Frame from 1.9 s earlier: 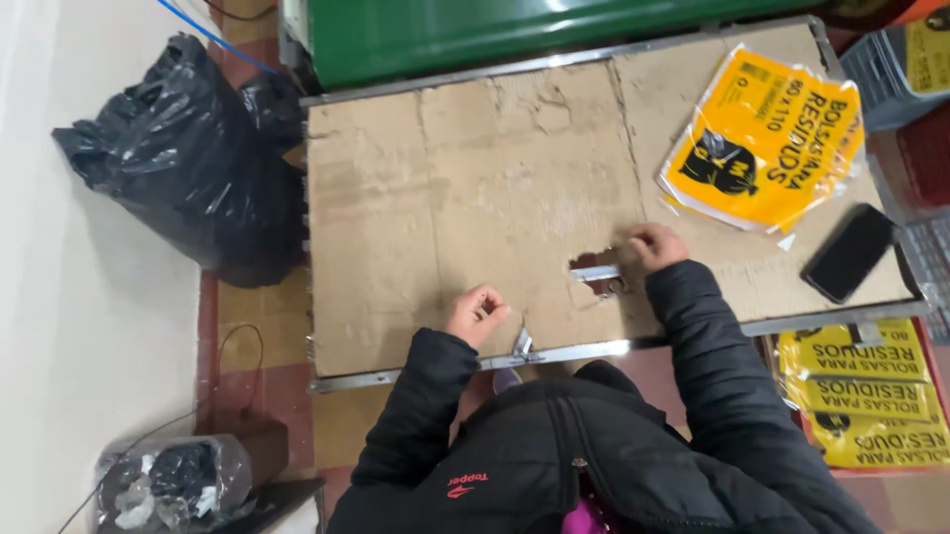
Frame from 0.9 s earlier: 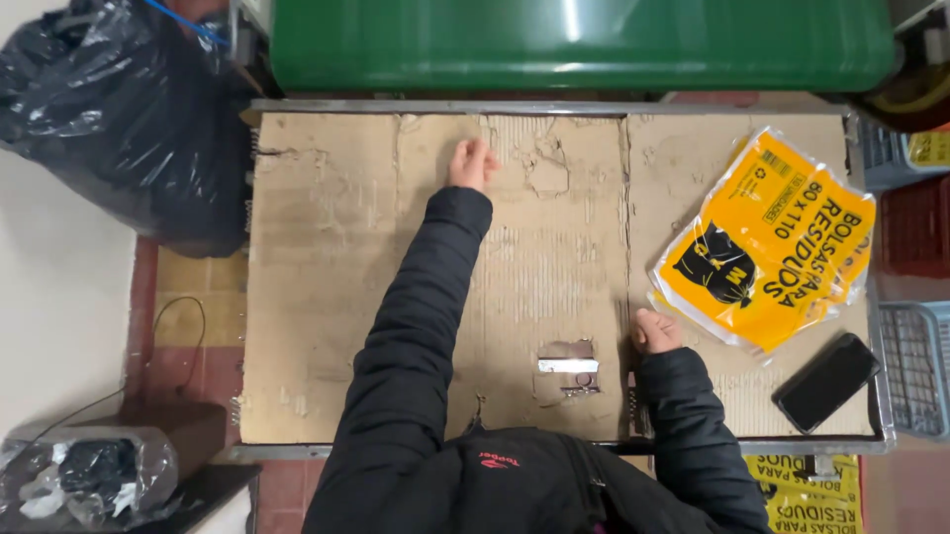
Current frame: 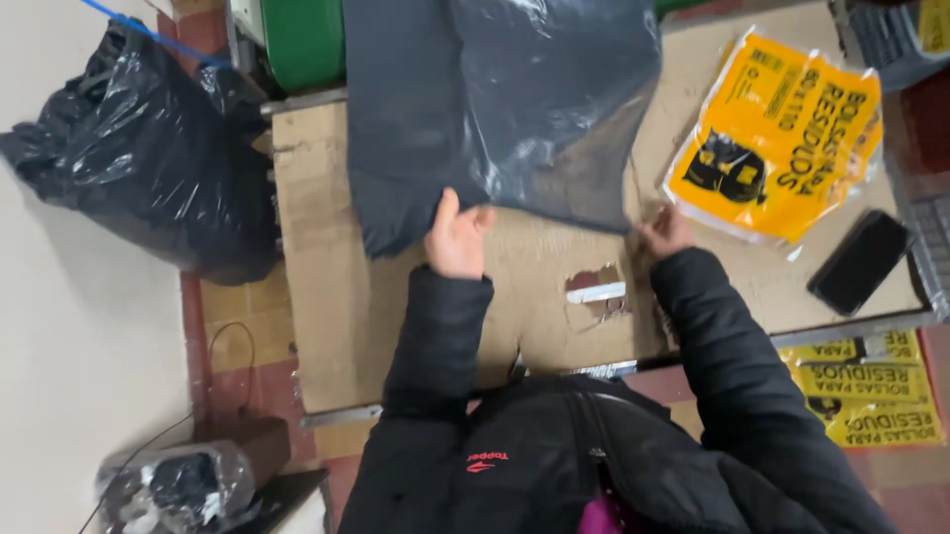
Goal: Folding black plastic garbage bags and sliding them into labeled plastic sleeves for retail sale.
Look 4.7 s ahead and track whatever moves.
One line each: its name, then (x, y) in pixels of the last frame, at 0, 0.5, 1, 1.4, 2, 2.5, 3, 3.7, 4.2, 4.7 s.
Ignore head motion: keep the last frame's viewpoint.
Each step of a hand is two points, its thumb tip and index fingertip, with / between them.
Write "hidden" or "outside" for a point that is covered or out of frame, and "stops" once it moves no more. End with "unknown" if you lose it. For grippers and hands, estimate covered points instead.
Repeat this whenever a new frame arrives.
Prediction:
black plastic garbage bag: (497, 107) (487, 289) (521, 238) (528, 247) (539, 248) (536, 271) (520, 244) (533, 252) (531, 274) (532, 239)
left hand: (446, 197)/(462, 185) (293, 229)/(315, 223) (389, 317)/(360, 324) (373, 341)/(365, 350) (392, 311)/(381, 314) (398, 372)/(386, 370) (392, 280)/(375, 272) (363, 171)/(403, 169) (396, 206)/(383, 175) (366, 204)/(374, 195)
right hand: (639, 229)/(656, 212) (696, 330)/(699, 323) (681, 281)/(682, 287) (686, 316)/(693, 321) (690, 279)/(698, 280) (693, 344)/(702, 341) (658, 235)/(678, 224) (651, 155)/(652, 136) (657, 184)/(644, 171) unknown

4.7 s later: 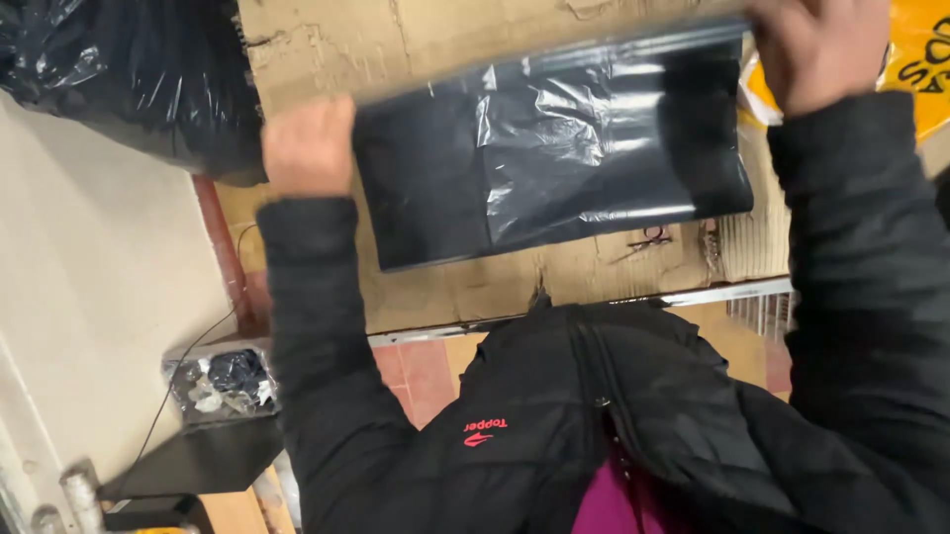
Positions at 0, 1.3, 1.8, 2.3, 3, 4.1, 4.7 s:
black plastic garbage bag: (552, 148) (585, 206) (640, 174) (662, 212) (637, 215) (625, 225) (551, 211)
yellow printed plastic sleeve: (913, 52) (913, 52) (913, 52) (913, 52) outside (516, 59) (501, 42)
left hand: (336, 115)/(344, 102) (543, 267)/(538, 262) (552, 158)/(522, 151) (734, 155)/(729, 141) (789, 37)/(788, 38) (520, 136)/(508, 117) (453, 163)/(451, 136)

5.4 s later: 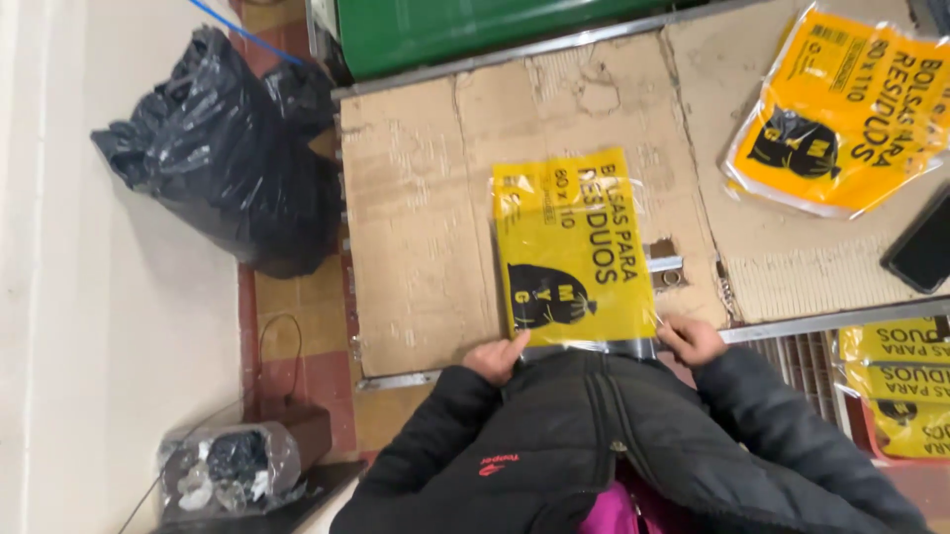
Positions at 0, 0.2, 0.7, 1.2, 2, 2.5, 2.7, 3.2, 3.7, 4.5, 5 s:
black plastic garbage bag: (576, 282) (587, 226) hidden hidden hidden hidden hidden hidden hidden hidden hidden
yellow printed plastic sleeve: (572, 249) (581, 188) (595, 193) (839, 413) outside stops
black plastic garbage bag: hidden hidden hidden hidden hidden hidden hidden outside (576, 78) (578, 163) (592, 182)
left hand: (511, 345)/(526, 322) (520, 281)/(532, 261) (601, 306)/(614, 295) (672, 337)/(672, 333) (765, 352)/(741, 349) (642, 272)/(628, 288) (597, 196)/(598, 204) (526, 65)/(528, 61) (515, 188)/(522, 169) unknown
right hand: (658, 321)/(657, 325) (673, 249)/(669, 260) (601, 261)/(575, 279) (921, 438)/(912, 401) (820, 399)/(816, 423) (761, 317)/(761, 329) (774, 251)/(771, 267) (774, 231)/(772, 229) (744, 200)/(770, 170) (772, 122)/(771, 126) (755, 243)/(769, 229)

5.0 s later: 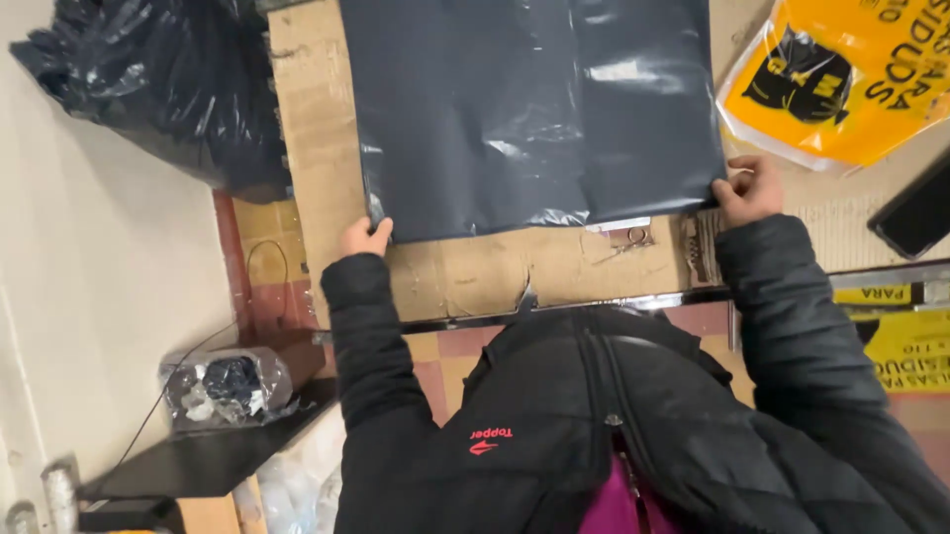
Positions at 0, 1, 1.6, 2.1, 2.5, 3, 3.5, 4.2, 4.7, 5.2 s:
black plastic garbage bag: (534, 107) (524, 136) (525, 182) (546, 127) (549, 114) (558, 107) (584, 200) (628, 137) (698, 198) (693, 242)
left hand: (390, 221)/(374, 231) (361, 38)/(389, 37) (355, 135)/(326, 99) (345, 126)/(344, 119) (420, 223)/(419, 202) (483, 212)/(462, 151) (540, 225)/(537, 230) (561, 106)/(531, 81) (711, 127)/(711, 126) (767, 129)/(761, 124)
right hand: (719, 181)/(736, 166) outside (721, 59)/(688, 39) unknown

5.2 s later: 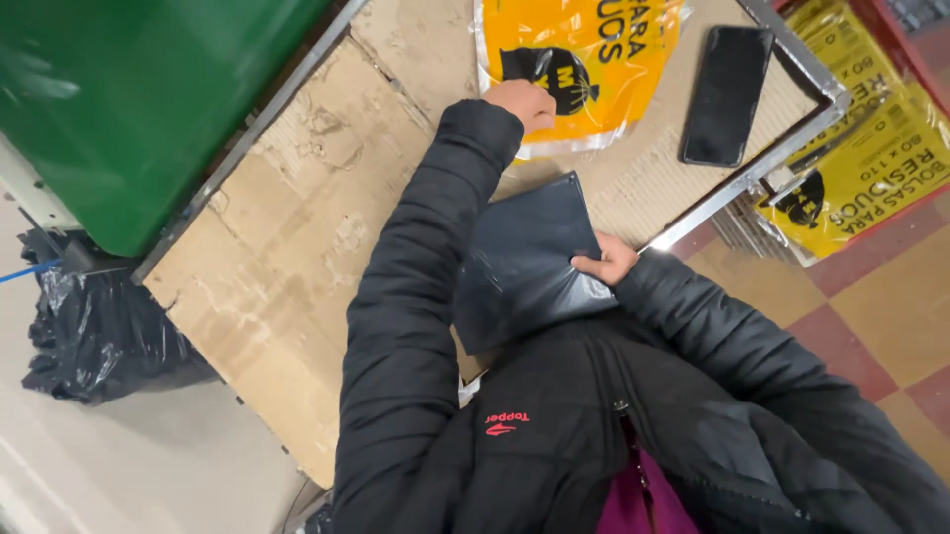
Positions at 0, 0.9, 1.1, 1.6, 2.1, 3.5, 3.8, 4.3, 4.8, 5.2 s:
black plastic garbage bag: (531, 264) (594, 128) (564, 204) (525, 249) (520, 258) (421, 248) (427, 249) (461, 297) hidden hidden
yellow printed plastic sleeve: (576, 52) (372, 209) (354, 211) (349, 212) (366, 206) (295, 178) (323, 181) (411, 225) (460, 302) (702, 334)
left hand: (550, 118)/(545, 116) (384, 274)/(384, 273) (394, 266)/(379, 261) (388, 263)/(385, 255) (388, 262)/(372, 237) (364, 297)/(345, 274) (369, 307)/(349, 281) (427, 357)/(417, 337) (482, 469)/(493, 489) (591, 373)/(612, 382)
right hand: (574, 260)/(562, 234) (643, 178)/(660, 146) (627, 225)/(624, 200) (580, 246)/(579, 244) (573, 254)/(563, 245) (425, 161)/(432, 156) (424, 162)/(433, 161) (501, 236)/(510, 232) (500, 386)/(468, 330) (840, 414)/(824, 378)

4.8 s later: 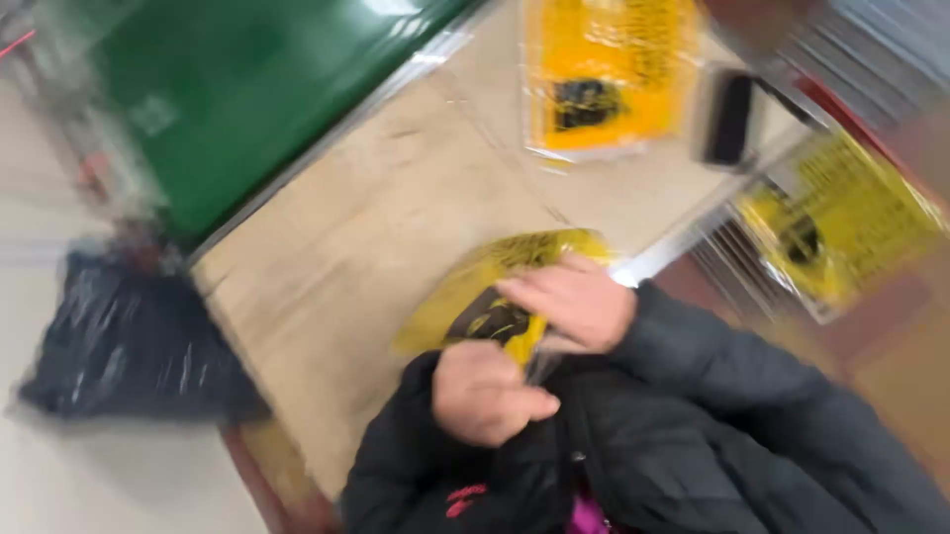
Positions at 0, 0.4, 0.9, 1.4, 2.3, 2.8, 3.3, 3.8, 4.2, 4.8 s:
yellow printed plastic sleeve: (497, 297) (713, 348) outside (904, 248) (904, 248) (904, 248) (904, 248) (904, 248) (904, 248) hidden
black plastic garbage bag: hidden hidden hidden hidden (349, 88) (409, 344) (480, 229) (477, 254) (493, 287) (481, 296)
left hand: (531, 388)/(545, 394) (628, 323)/(649, 323) (586, 228)/(587, 239) (467, 213)/(474, 223) (361, 169)/(371, 162) (437, 481)/(411, 425) unknown
right hand: (540, 348)/(517, 287) (859, 376)/(840, 347) (919, 272)/(925, 269) (638, 285)/(656, 287) (633, 232)/(629, 236) (593, 222)/(609, 175) (612, 159)/(612, 159) (641, 214)/(644, 191) (626, 270)/(616, 249) (516, 130)/(514, 100)

